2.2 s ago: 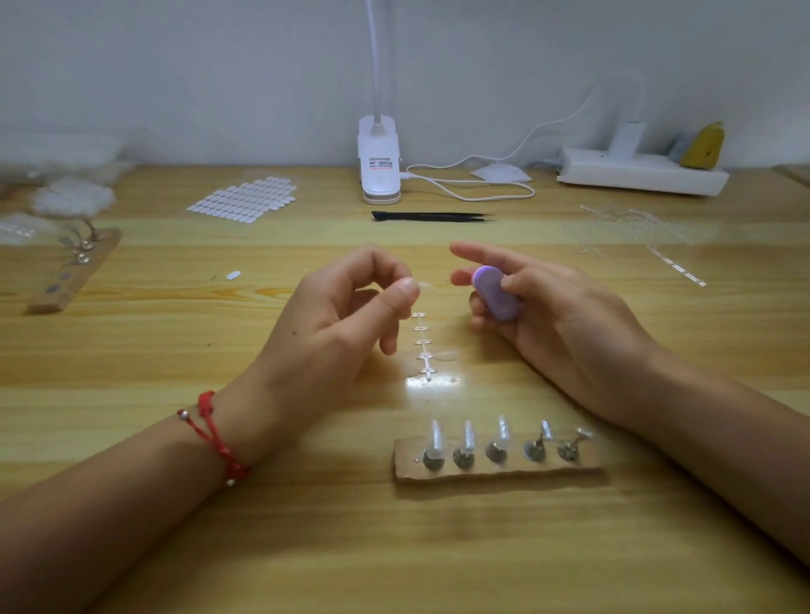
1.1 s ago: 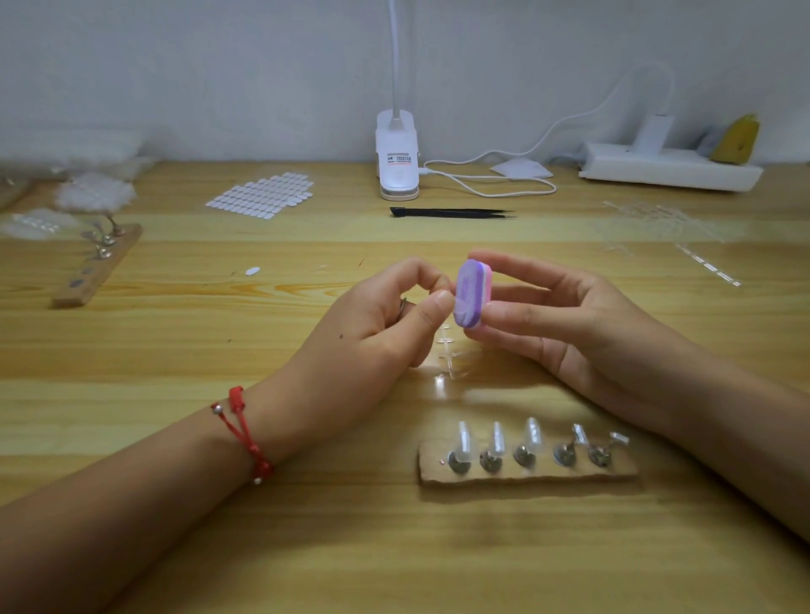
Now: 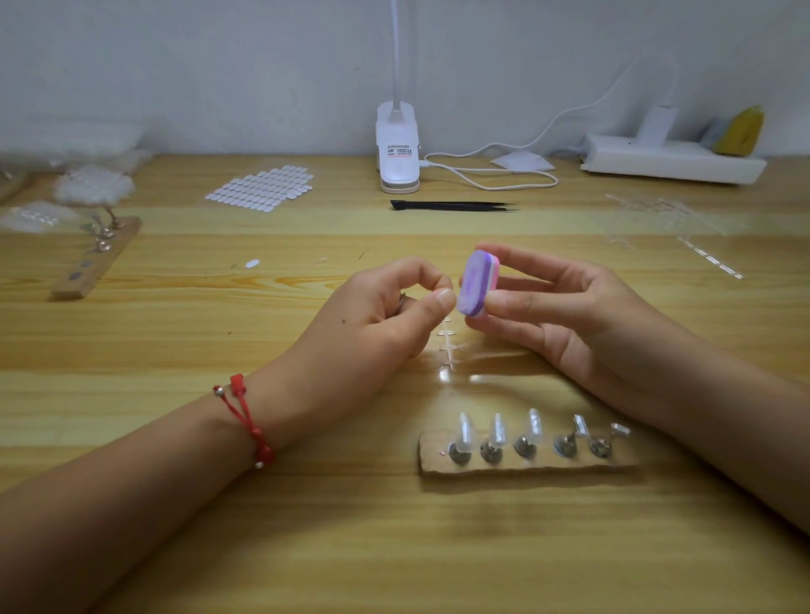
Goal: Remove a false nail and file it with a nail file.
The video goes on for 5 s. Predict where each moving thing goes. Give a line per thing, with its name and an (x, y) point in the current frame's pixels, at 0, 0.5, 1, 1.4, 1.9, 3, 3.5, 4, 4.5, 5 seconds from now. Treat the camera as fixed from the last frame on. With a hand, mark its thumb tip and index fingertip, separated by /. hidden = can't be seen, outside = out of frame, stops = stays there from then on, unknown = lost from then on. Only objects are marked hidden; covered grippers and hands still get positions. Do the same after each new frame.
purple and pink nail buffer: (477, 284) (473, 298) (475, 298) (469, 308) (469, 310) (474, 310) (477, 308) (476, 309) (479, 295) (477, 294)
clear false nail: (457, 295) (458, 298) (470, 317) (454, 289) (470, 311) (462, 296) (466, 301) (461, 294) (470, 288) (473, 302)
left hand: (450, 292)/(449, 310) (457, 292)/(451, 309) (480, 312)/(460, 329) (456, 280)/(455, 306) (472, 299)/(456, 328) (467, 290)/(444, 317) (471, 293)/(447, 322) (464, 286)/(445, 313) (482, 284)/(454, 314) (481, 292)/(458, 325)
right hand: (490, 315)/(463, 258) (492, 322)/(452, 275) (493, 323)/(457, 267) (482, 335)/(448, 281) (485, 335)/(448, 281) (494, 318)/(448, 281) (493, 314)/(451, 277) (494, 314)/(449, 277) (498, 302)/(463, 266) (492, 306)/(465, 264)

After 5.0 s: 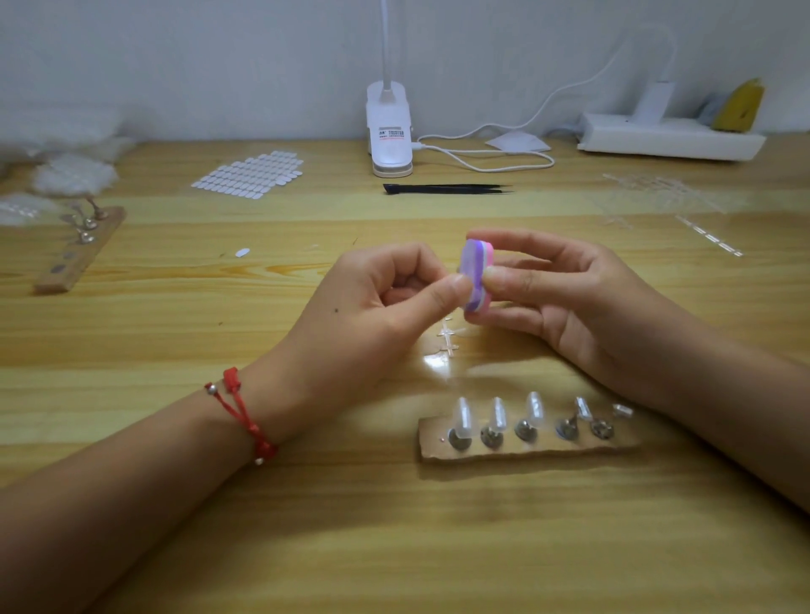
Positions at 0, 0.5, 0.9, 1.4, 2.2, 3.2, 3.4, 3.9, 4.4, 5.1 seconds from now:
purple and pink nail buffer: (475, 276) (471, 283) (487, 254) (464, 292) (467, 285) (480, 264) (493, 247) (496, 245) (537, 272) (545, 273)
clear false nail: (471, 285) (459, 267) (478, 302) (455, 266) (456, 266) (458, 272) (468, 298) (471, 319) (468, 263) (480, 285)
left hand: (480, 274)/(456, 309) (462, 262)/(442, 295) (483, 291)/(453, 322) (459, 266)/(436, 297) (457, 263)/(434, 298) (460, 271)/(436, 304) (470, 284)/(442, 315) (476, 309)/(447, 331) (461, 261)/(481, 273) (493, 298)/(486, 265)
right hand: (491, 289)/(462, 246) (486, 293)/(457, 248) (504, 266)/(477, 228) (483, 301)/(454, 258) (488, 292)/(459, 249) (495, 280)/(471, 236) (504, 267)/(482, 223) (507, 261)/(487, 222) (468, 296)/(460, 275) (476, 293)/(480, 309)

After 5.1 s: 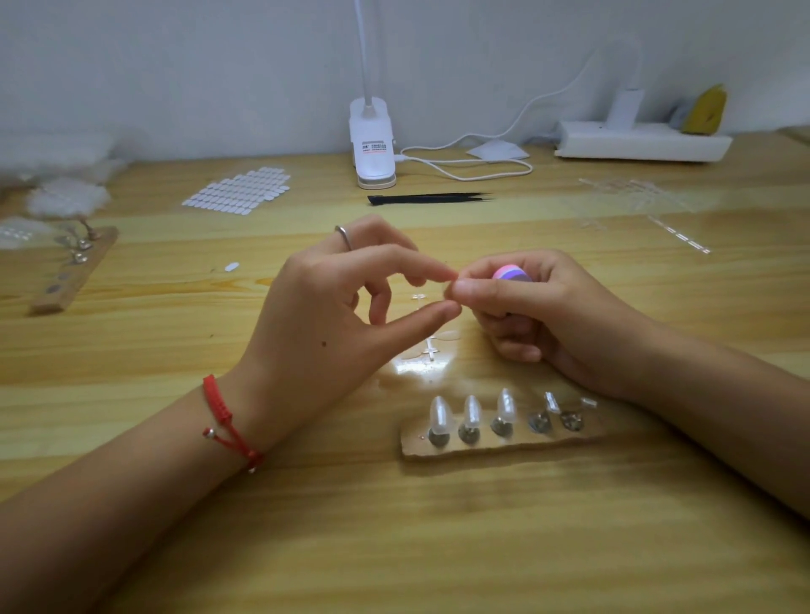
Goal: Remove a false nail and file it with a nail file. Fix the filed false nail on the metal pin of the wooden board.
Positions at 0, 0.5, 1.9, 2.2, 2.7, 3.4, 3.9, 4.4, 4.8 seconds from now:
purple and pink nail buffer: (510, 276) (535, 283) (545, 269) (542, 273) (538, 281) (517, 267) (515, 270) (513, 272) (482, 274)
clear false nail: (452, 290) (554, 385) (549, 398) stops
clear false nail: hidden hidden (446, 333) (446, 333) (448, 312) (460, 284) (470, 262) (434, 284) (439, 277)
clear plastic nail strip: (428, 342) (428, 342) (428, 342) (428, 342) (427, 306) (420, 238) (450, 239) (439, 280) (431, 311)
left hand: (463, 301)/(456, 271) (586, 419)/(582, 382) (462, 243)/(465, 263) (437, 364)/(424, 340) (426, 342)/(423, 340) (449, 292)/(398, 266) (439, 290)/(393, 261) (449, 290)/(392, 266) (445, 281)/(391, 273)
right hand: (448, 297)/(452, 312) (481, 248)/(461, 262) (496, 232)/(482, 238) (489, 237)/(480, 240) (483, 249)/(467, 247) (455, 286)/(443, 263) (459, 292)/(460, 260) (446, 299)/(447, 267) (473, 261)/(434, 245)

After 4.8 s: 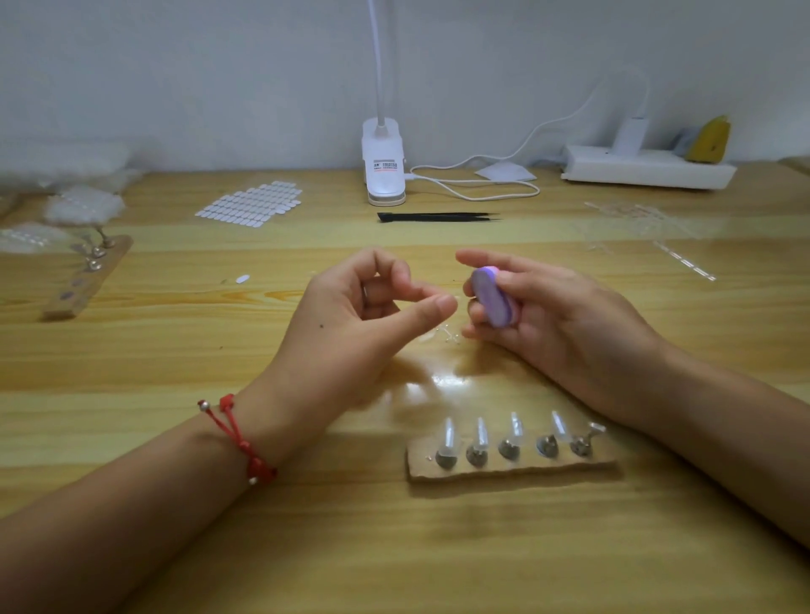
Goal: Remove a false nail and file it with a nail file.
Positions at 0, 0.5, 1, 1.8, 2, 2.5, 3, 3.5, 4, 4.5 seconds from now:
purple and pink nail buffer: (494, 296) (466, 302) (471, 299) (469, 298) (462, 307) (458, 312) (456, 314) (455, 315) (458, 312) (463, 301)
clear false nail: (454, 300) (455, 314) (458, 320) (459, 324) (453, 324) (450, 314) (448, 314) (446, 306) (446, 314) (457, 327)
left hand: (460, 304)/(406, 294) (453, 313)/(401, 296) (458, 323)/(401, 305) (461, 321)/(403, 305) (459, 318)/(400, 287) (451, 310)/(395, 284) (452, 312)/(395, 286) (448, 313)/(394, 287) (448, 313)/(394, 289) (455, 326)/(405, 300)
right hand: (484, 283)/(447, 266) (480, 292)/(449, 273) (484, 289)/(453, 270) (483, 292)/(455, 269) (477, 298)/(450, 271) (471, 304)/(447, 276) (475, 305)/(447, 275) (474, 307)/(447, 279) (474, 305)/(447, 279) (481, 297)/(453, 272)

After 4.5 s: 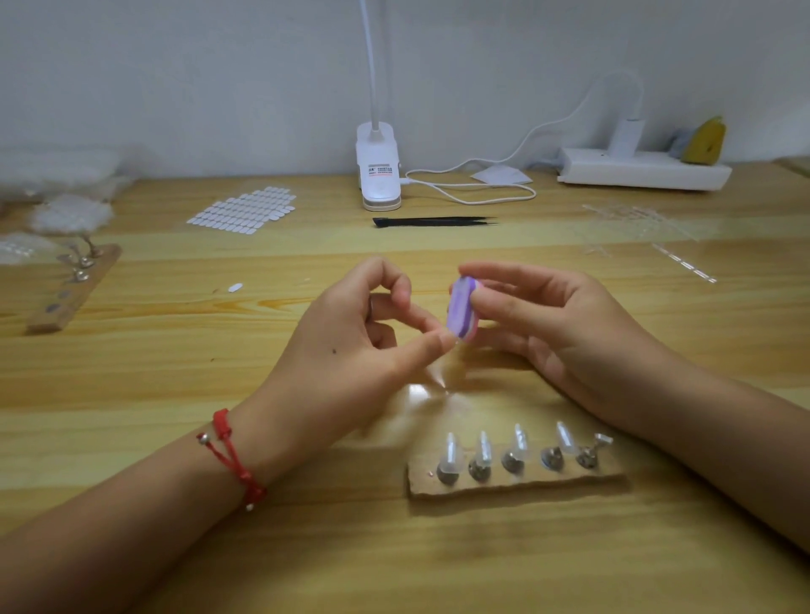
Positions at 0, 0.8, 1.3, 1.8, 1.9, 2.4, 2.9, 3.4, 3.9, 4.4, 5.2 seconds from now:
purple and pink nail buffer: (462, 308) (462, 303) (453, 327) (450, 338) (453, 327) (447, 347) (464, 318) (450, 338) (513, 320) (515, 314) (513, 326)
clear false nail: (456, 335) (445, 317) (435, 299) (438, 306) (431, 294) (439, 301) (456, 329) (432, 296) (453, 302) (453, 307) (451, 321)
left hand: (454, 334)/(402, 308) (474, 316)/(396, 289) (441, 304)/(381, 283) (441, 302)/(383, 283) (441, 289)/(374, 272) (446, 296)/(382, 278) (462, 323)/(399, 300) (436, 295)/(380, 284) (457, 305)/(391, 291) (469, 318)/(419, 303) (476, 341)/(444, 307)
right hand: (480, 304)/(451, 278) (462, 309)/(452, 274) (452, 335)/(449, 297) (449, 350)/(449, 312) (451, 340)/(454, 303) (453, 351)/(449, 318) (476, 308)/(464, 286) (459, 336)/(458, 310) (483, 311)/(457, 295) (463, 307)/(453, 322) (450, 322)/(449, 339)

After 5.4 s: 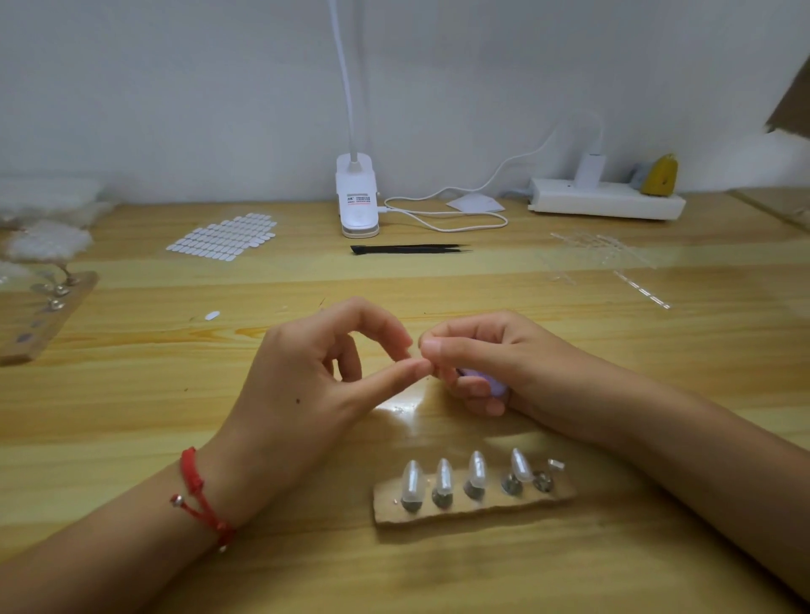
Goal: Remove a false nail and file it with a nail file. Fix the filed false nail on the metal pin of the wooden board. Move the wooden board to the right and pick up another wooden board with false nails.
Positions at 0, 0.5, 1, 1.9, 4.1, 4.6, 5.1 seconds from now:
purple and pink nail buffer: (485, 380) (500, 335) (487, 336) (487, 334) (528, 358) stops
clear false nail: (419, 351) (518, 414) (563, 466) (555, 466) hidden hidden hidden
left hand: (436, 368)/(411, 350) (547, 442)/(513, 408) (620, 493)/(550, 469) (601, 486)/(544, 466) unknown
right hand: (415, 347)/(434, 375) (470, 298)/(461, 298) (450, 296)/(464, 318) (451, 292)/(449, 302) unknown

